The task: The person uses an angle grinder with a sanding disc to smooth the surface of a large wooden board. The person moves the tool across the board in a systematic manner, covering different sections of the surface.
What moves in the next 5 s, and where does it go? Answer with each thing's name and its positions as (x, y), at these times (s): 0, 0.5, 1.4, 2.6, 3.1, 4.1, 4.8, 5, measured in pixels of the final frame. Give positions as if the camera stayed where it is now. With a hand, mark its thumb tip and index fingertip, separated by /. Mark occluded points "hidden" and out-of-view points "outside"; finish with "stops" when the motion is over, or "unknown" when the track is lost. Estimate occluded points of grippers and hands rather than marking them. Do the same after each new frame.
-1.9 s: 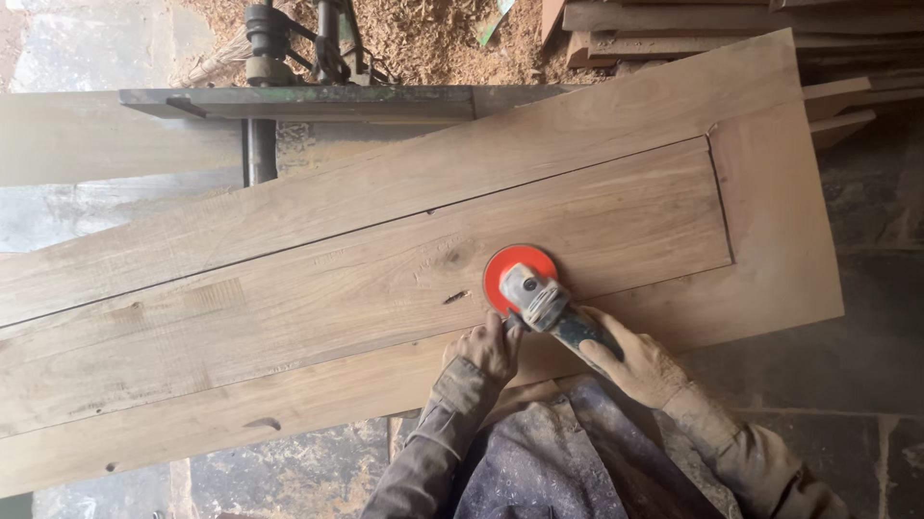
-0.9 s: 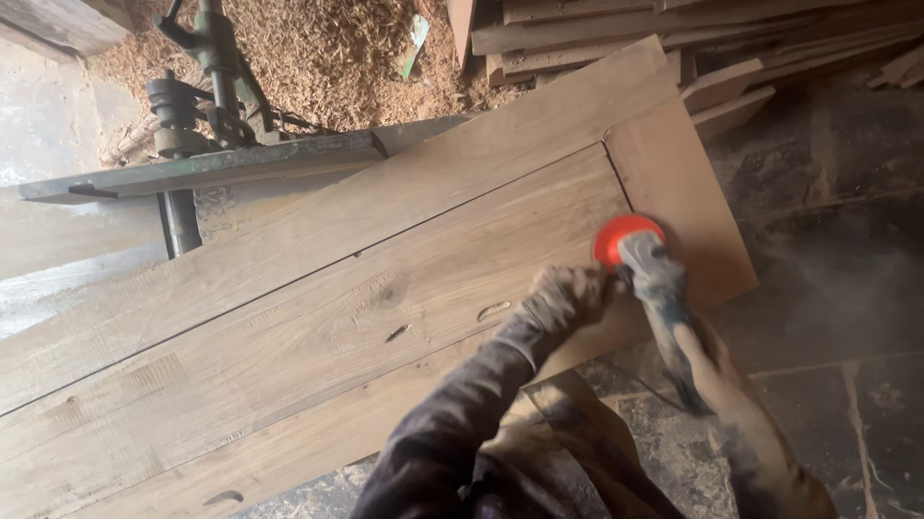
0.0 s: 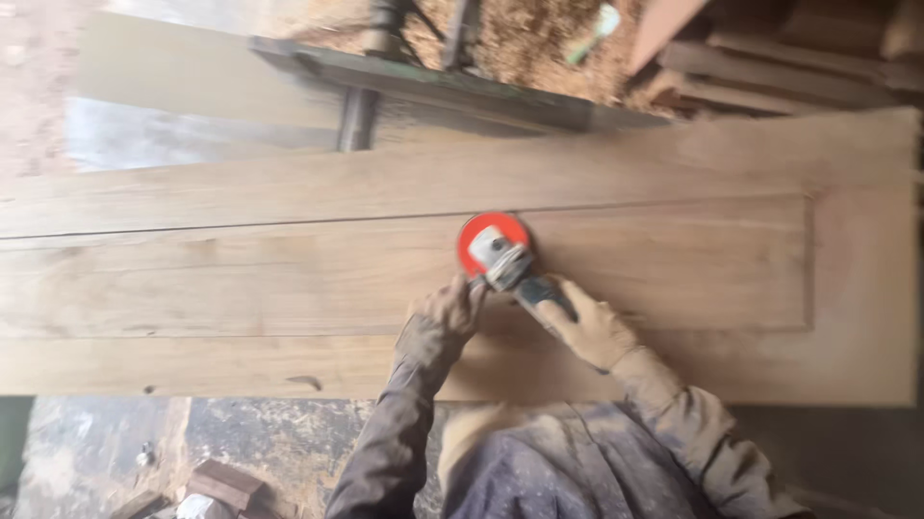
angle grinder with red sanding disc: (510, 267) (529, 266) (757, 257) (339, 253) (443, 254) (620, 301) (553, 339) (581, 332)
left hand: (476, 298)/(472, 284) (491, 289)/(482, 277) (719, 257)/(686, 255) (301, 303)/(317, 275) (410, 273)/(396, 276) (570, 309)/(566, 294) (521, 358)/(501, 349) (546, 349)/(524, 341)
right hand: (543, 299)/(553, 270) (561, 302)/(571, 272) (782, 305)/(776, 287) (365, 285)/(388, 257) (470, 290)/(490, 267) (647, 350)/(654, 329) (580, 377)/(597, 346) (608, 377)/(625, 346)

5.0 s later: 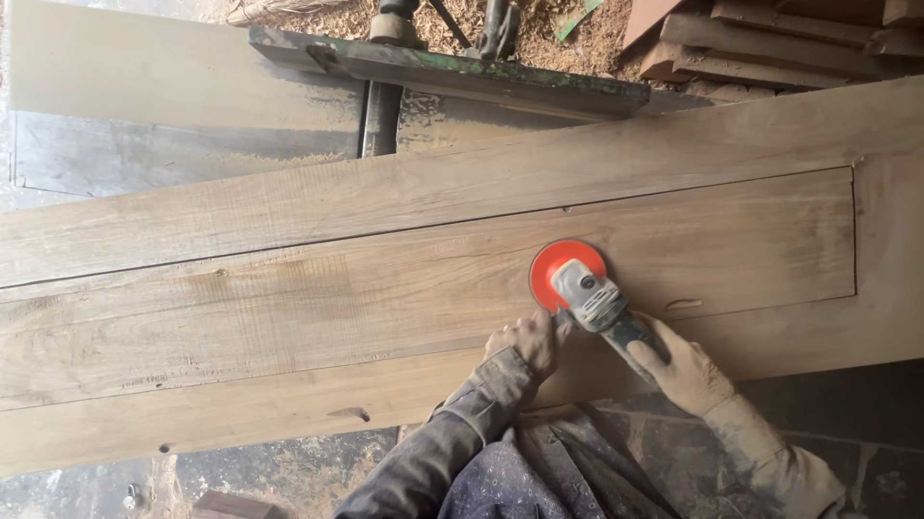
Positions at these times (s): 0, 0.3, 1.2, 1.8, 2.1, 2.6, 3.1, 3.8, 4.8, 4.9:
angle grinder with red sanding disc: (598, 306) (637, 281) (548, 335) (638, 324) (669, 339) (496, 354) (581, 289) (632, 263) (622, 248) (632, 245)
left hand: (567, 327)/(541, 323) (598, 302)/(572, 302) (517, 356)/(495, 351) (588, 344)/(580, 332) (615, 350)/(616, 335) (473, 379)/(455, 375) (552, 308)/(528, 307) (591, 283)/(574, 280) (589, 265)/(562, 260) (599, 261)/(571, 257)
right hand: (633, 345)/(639, 313) (670, 319)/(676, 296) (582, 374)/(589, 339) (669, 370)/(675, 348) (694, 383)/(696, 365) (533, 388)/(544, 348) (619, 325)/(624, 296) (663, 302)/(664, 282) (655, 285)/(659, 262) (666, 283)/(670, 261)

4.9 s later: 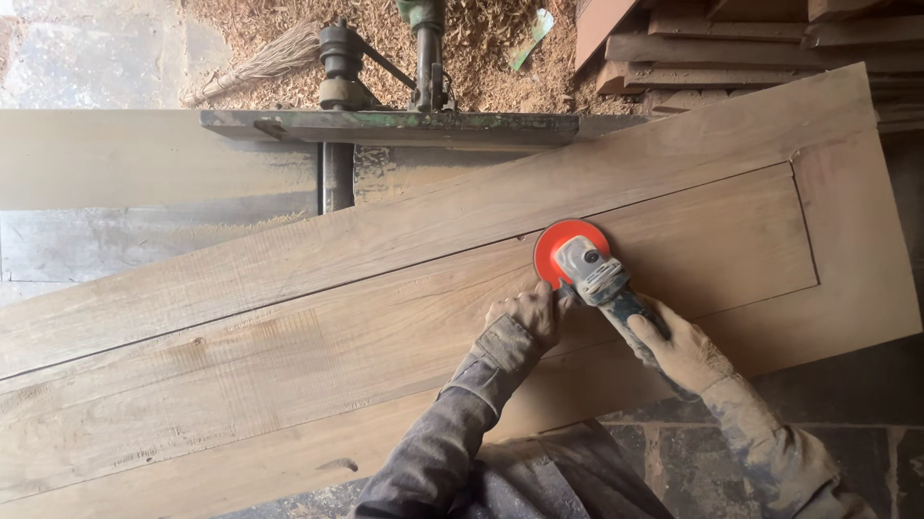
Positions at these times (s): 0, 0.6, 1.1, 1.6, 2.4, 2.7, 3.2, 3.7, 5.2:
angle grinder with red sanding disc: (601, 283) (701, 279) (476, 296) (293, 327) (413, 306) (514, 307) (410, 353) (217, 374) (464, 318)
left hand: (569, 300)/(543, 297) (656, 286)/(638, 278) (448, 321)/(430, 321) (271, 358)/(264, 366) (384, 331)/(364, 334) (478, 323)/(459, 323) (382, 394)/(372, 376) (191, 433)/(202, 399) (428, 340)/(409, 339)
right hand: (635, 319)/(640, 296) (726, 318)/(723, 305) (506, 327)/(518, 299) (314, 349)/(342, 321) (442, 333)/(460, 311) (542, 342)/(554, 327) (439, 381)/(451, 352) (228, 398)/(269, 362) (489, 352)/(508, 331)

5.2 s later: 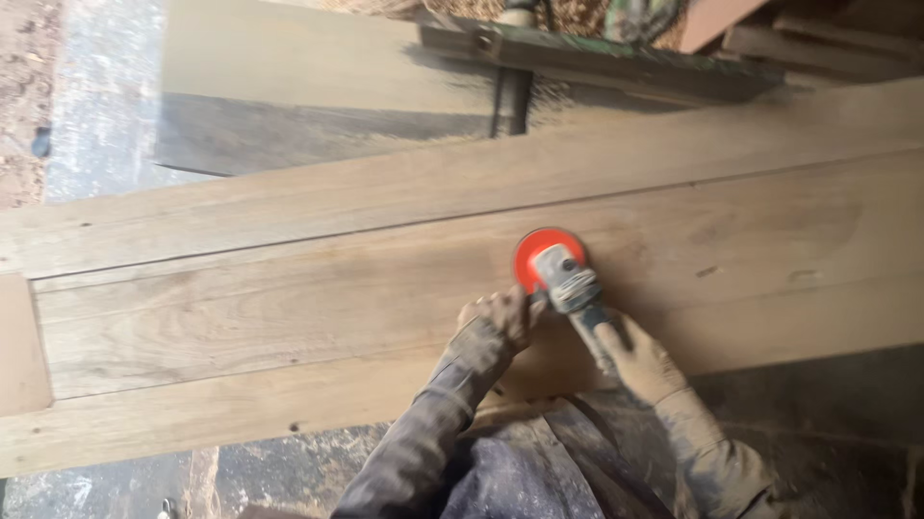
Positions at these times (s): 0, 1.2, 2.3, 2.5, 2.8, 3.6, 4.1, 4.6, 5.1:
angle grinder with red sanding disc: (575, 291) (355, 259) (577, 249) (632, 253) (581, 262) (224, 268) (366, 252) (528, 265) (642, 261)
left hand: (540, 308)/(515, 304) (332, 290)/(319, 299) (545, 267)/(519, 266) (599, 261)/(569, 261) (544, 274)/(519, 279) (207, 317)/(203, 307) (341, 281)/(327, 285) (496, 282)/(472, 281) (605, 272)/(585, 261)
right hand: (601, 329)/(608, 311) (380, 282)/(406, 263) (606, 283)/(604, 276) (654, 286)/(652, 279) (608, 297)/(611, 286) (243, 287)/(278, 271) (388, 277)/(415, 257) (552, 297)/(561, 282) (666, 298)/(662, 290)

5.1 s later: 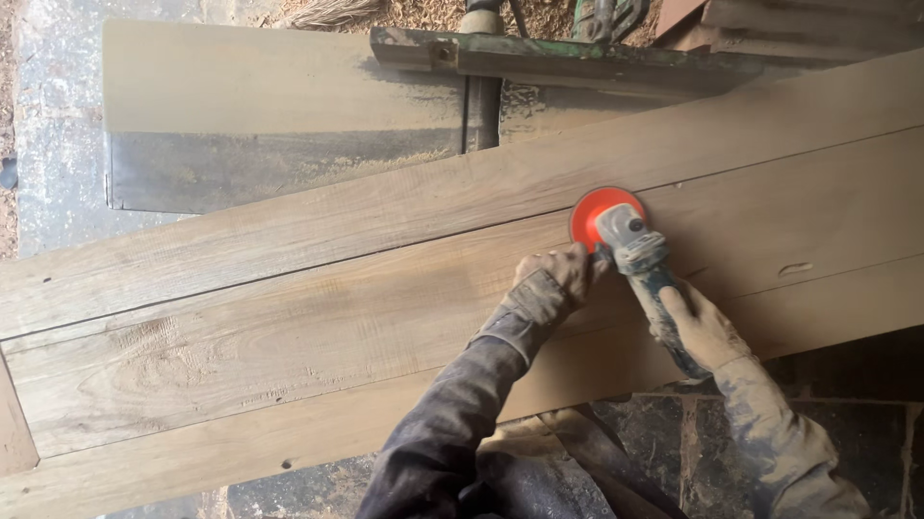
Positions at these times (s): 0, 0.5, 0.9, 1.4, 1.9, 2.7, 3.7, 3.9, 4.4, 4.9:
angle grinder with red sanding disc: (640, 254) (494, 283) (503, 278) (667, 262) (507, 243) (415, 210) (546, 238) (525, 262) (456, 328) (439, 383)
large wooden door panel board: (484, 293) (484, 293) (484, 293) (484, 293) (484, 293) (484, 293) (452, 305) (460, 292) (473, 279) (468, 270)
left hand: (602, 270)/(581, 259) (461, 319)/(455, 308) (476, 306)/(456, 310) (635, 275)/(603, 273) (474, 270)/(452, 275) (393, 238)/(377, 243) (321, 362)/(312, 362) (271, 407)/(288, 405) (214, 462)/(253, 442) (206, 480)/(237, 445)
right hand: (667, 290)/(663, 281) (530, 314)/(541, 295) (539, 308)/(546, 286) (697, 300)/(689, 290) (547, 284)/(553, 260) (449, 228)/(464, 215) (560, 310)/(569, 258) (534, 338)/(547, 282) (469, 408)/(484, 350) (450, 467)/(466, 424)

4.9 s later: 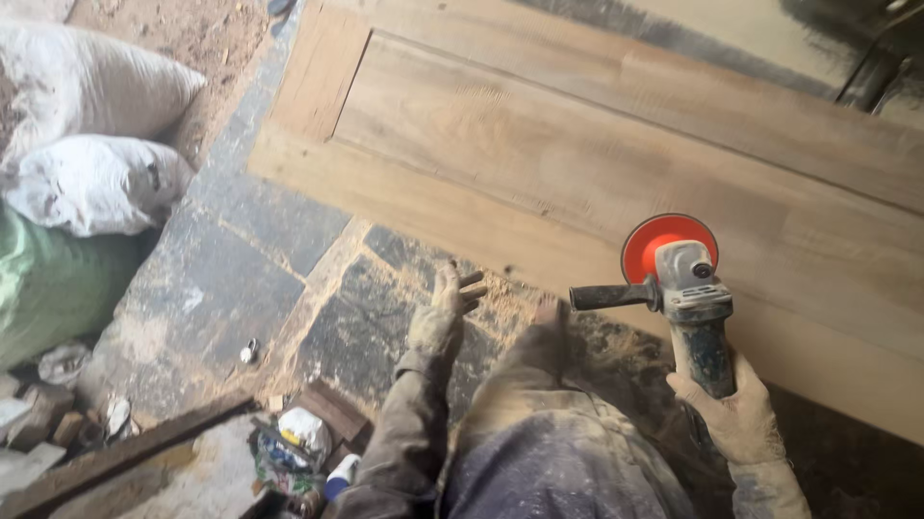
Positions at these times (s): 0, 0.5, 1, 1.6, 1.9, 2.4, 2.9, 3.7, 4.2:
angle grinder with red sanding disc: (696, 304) (535, 304) (352, 207) (389, 221) (363, 205) (384, 209) (429, 240) (462, 262) (389, 198)
left hand: (446, 277)/(460, 272) (442, 309)/(444, 308) (315, 230)/(310, 241) (348, 236)/(343, 239) (328, 222)/(317, 225) (353, 227)/(342, 231) (393, 252)/(379, 255) (425, 270)/(410, 273) (358, 217)/(345, 226)
right hand: (674, 379)/(691, 357) (534, 376)/(559, 336) (363, 240)/(389, 221) (399, 250)/(429, 240) (371, 229)/(402, 219) (387, 232)/(420, 226) (432, 269)/(467, 264) (470, 296)/(498, 283) (397, 220)/(431, 217)

